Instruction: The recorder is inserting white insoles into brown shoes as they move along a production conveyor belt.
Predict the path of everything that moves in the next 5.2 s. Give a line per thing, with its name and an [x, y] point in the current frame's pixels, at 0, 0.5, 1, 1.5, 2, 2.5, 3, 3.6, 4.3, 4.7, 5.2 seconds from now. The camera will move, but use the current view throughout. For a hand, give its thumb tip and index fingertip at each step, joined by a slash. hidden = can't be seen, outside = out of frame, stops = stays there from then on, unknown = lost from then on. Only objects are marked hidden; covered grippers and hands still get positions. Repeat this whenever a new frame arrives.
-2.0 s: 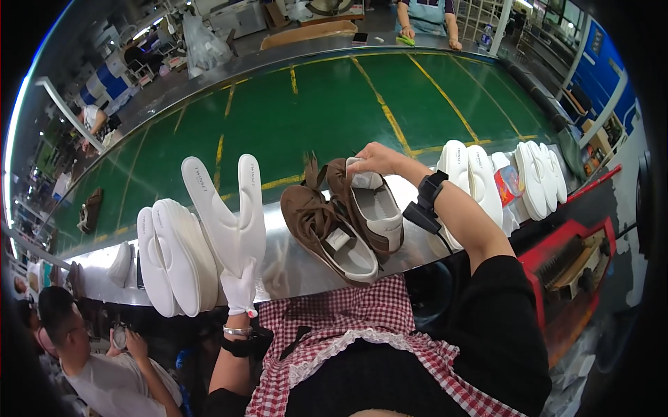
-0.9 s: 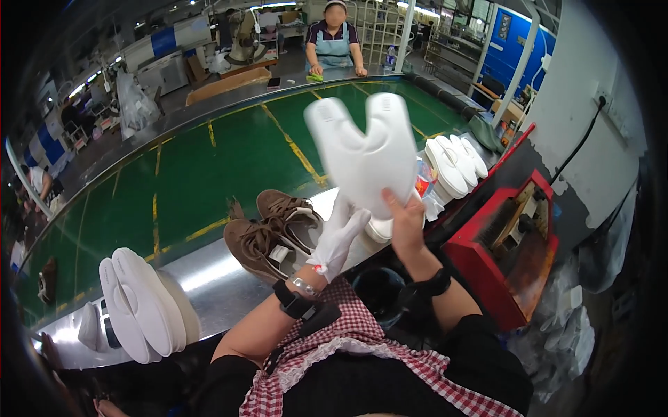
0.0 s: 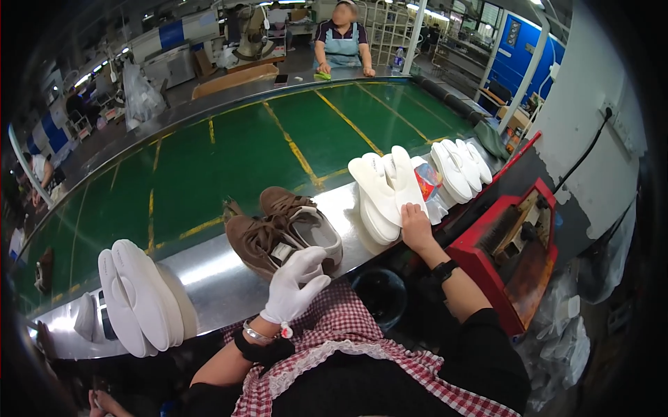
white insole: [116, 303] [107, 294] [123, 297] [120, 293] [110, 290] [110, 290] [110, 290] [110, 290] [110, 290] [119, 301] [118, 299]
left hand: [325, 281]/[323, 254] [121, 304]/[100, 297] [135, 322]/[117, 316] [135, 326]/[122, 321] [157, 307]/[139, 293] [259, 276]/[260, 250] [281, 272]/[284, 248] [267, 276]/[265, 255] [188, 272]/[173, 258] [130, 330]/[115, 327] [127, 322]/[104, 315]
right hand: [405, 224]/[405, 207] [198, 292]/[188, 275] [164, 304]/[162, 282] [163, 303]/[164, 286] [346, 178]/[350, 170] [455, 196]/[468, 194] [456, 196]/[470, 192] [461, 190]/[469, 185] [443, 155]/[445, 145] [188, 307]/[179, 291] [162, 308]/[155, 287]

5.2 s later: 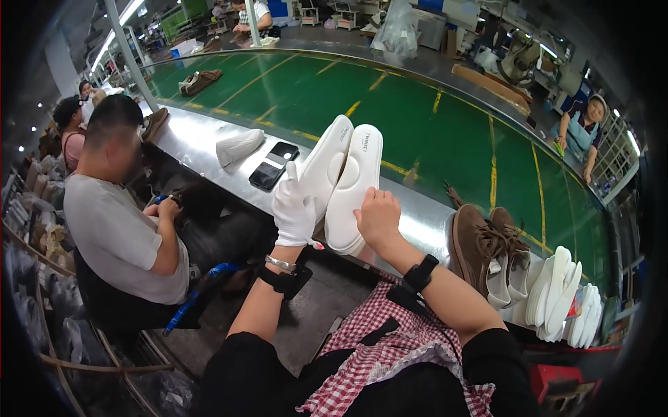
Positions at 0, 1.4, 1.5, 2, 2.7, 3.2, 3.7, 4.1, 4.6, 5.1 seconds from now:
white insole: [355, 188] [584, 341] [586, 352] outside [552, 388] [592, 283] [558, 239] [538, 275] [505, 288] [500, 283]
white insole: [324, 169] [589, 295] [593, 308] outside [558, 369] [590, 240] [524, 207] [512, 195] [489, 209] [497, 207]
brown suede shoe: [475, 250] [475, 250] [475, 250] [475, 250] [475, 250] [475, 250] [475, 250] [475, 273] [469, 264] [473, 259]
left hand: [313, 194]/[295, 168] [561, 352]/[570, 325] [561, 361]/[569, 336] [516, 380]/[530, 365] [522, 367]/[527, 357] [560, 299]/[560, 283] [495, 230]/[512, 207] [492, 267]/[500, 229] [496, 237]/[491, 236] [496, 240]/[494, 240]
right hand: [355, 213]/[370, 194] [554, 367]/[557, 359] [545, 373]/[547, 366] outside [548, 375]/[546, 370] [547, 304]/[539, 299] [521, 257]/[531, 235] [532, 301]/[549, 280] [496, 309]/[510, 302] [502, 313]/[518, 301]

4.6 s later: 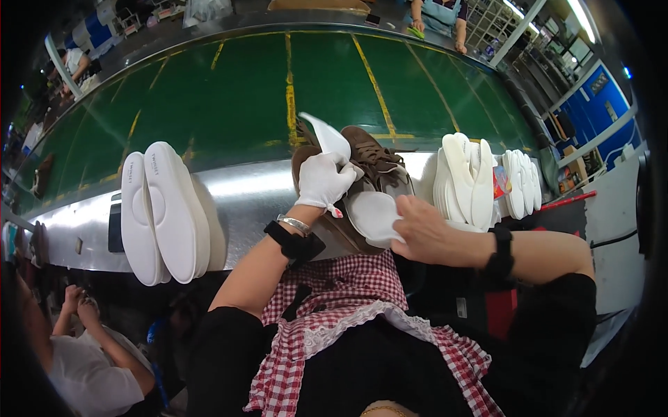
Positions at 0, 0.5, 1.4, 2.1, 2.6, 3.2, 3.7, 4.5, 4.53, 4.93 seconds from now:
white insole: [388, 221] [378, 219] [368, 214] [372, 223] [378, 227] stops
white insole: [328, 141] [336, 136] [344, 134] [359, 135] [365, 128] [425, 220] [413, 213] [397, 214] [397, 214] [404, 222]
brown suede shoe: [336, 208] [336, 203] [341, 205] [348, 210] stops
brown suede shoe: [376, 169] [376, 169] [376, 169] [376, 169] [376, 169] [375, 171] [381, 182] stops
left hand: [350, 168]/[345, 169] [352, 172]/[350, 172] [355, 178]/[354, 175] [360, 183]/[359, 181] [338, 160]/[349, 160] [386, 170]/[379, 159] [388, 170]/[375, 163] stops
right hand: [390, 246]/[405, 230] [399, 249]/[414, 228] [367, 240]/[376, 232] [384, 240]/[385, 235] [387, 210]/[384, 185] [425, 235]/[442, 211] [415, 242]/[437, 219] [393, 202]/[397, 199] [392, 202]/[396, 198] [411, 210]/[402, 199]

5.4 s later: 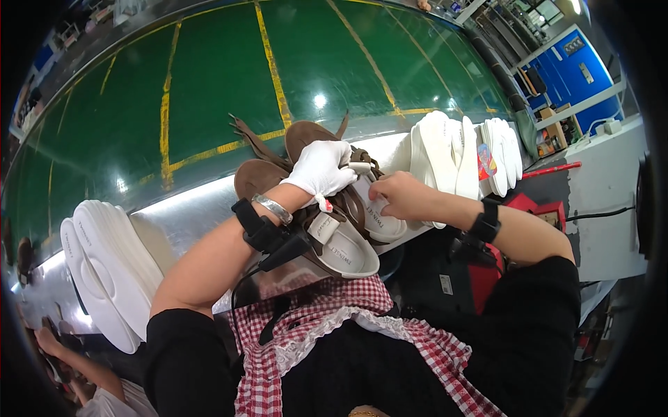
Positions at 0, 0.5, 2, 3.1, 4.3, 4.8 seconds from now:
brown suede shoe: [309, 222] [309, 222] [309, 222] [309, 222] [283, 207] [284, 205]
brown suede shoe: [350, 182] [353, 185] [354, 183] [327, 165] [345, 183] [345, 183]
left hand: [353, 175]/[337, 168] [353, 176]/[337, 169] [358, 181]/[340, 170] [363, 214]/[357, 205] [317, 242]/[309, 235] [332, 260]/[333, 250]
right hand: [384, 213]/[373, 197] [386, 209]/[376, 200] [375, 226]/[377, 219] unknown

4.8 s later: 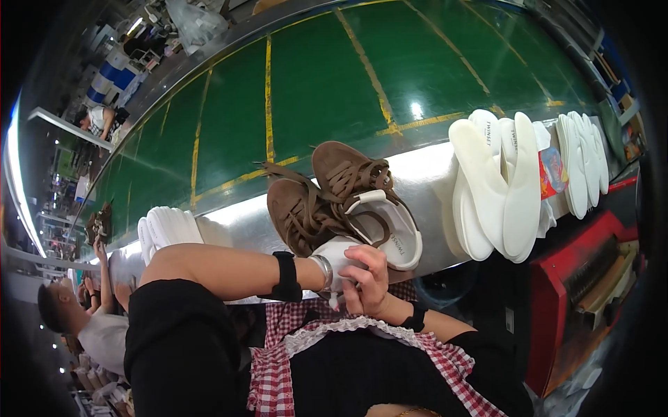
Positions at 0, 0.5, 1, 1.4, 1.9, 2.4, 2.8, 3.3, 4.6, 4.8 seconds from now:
brown suede shoe: [306, 222] [305, 226] [319, 232] [319, 232] [319, 232] [319, 232] [332, 228] [327, 219] [290, 234] [290, 234]
brown suede shoe: [365, 202] [365, 202] [369, 197] [365, 195] [367, 198] [375, 202] [368, 191] [377, 181] [340, 214] [332, 212]
left hand: [358, 280]/[365, 270] [333, 262]/[329, 253] [382, 231]/[375, 228] [363, 215]/[363, 202] [408, 243]/[401, 245] [299, 253]/[305, 243] [355, 311]/[353, 300] [355, 287]/[355, 280] [276, 292]/[270, 277] [289, 302]/[283, 284]
right hand: [342, 279]/[344, 269] [359, 281]/[354, 279] [433, 243]/[430, 239] [414, 237]/[411, 248] [431, 240]/[421, 222] [424, 218]/[420, 212] [393, 263]/[399, 244] [377, 244]/[399, 225] [380, 251]/[390, 244] [375, 279]/[373, 256]

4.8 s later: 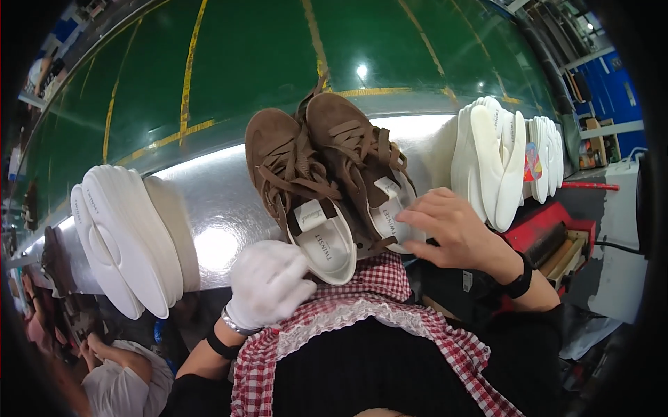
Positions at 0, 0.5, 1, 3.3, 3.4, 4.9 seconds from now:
brown suede shoe: [297, 193] [297, 185] [298, 183] [186, 61] [185, 59] [146, 91]
brown suede shoe: [362, 169] [363, 164] [372, 180] [228, 50] [228, 51] [177, 70]
left hand: [306, 281]/[304, 259] [339, 277]/[319, 265] [372, 265]/[367, 217] [230, 63]/[208, 71] [229, 61]/[207, 67] [372, 213]/[367, 181]
right hand: [409, 244]/[410, 220] [382, 252]/[384, 219] [455, 154]/[443, 148] [405, 197]/[402, 192] [405, 198]/[403, 193] [292, 171]/[287, 165]

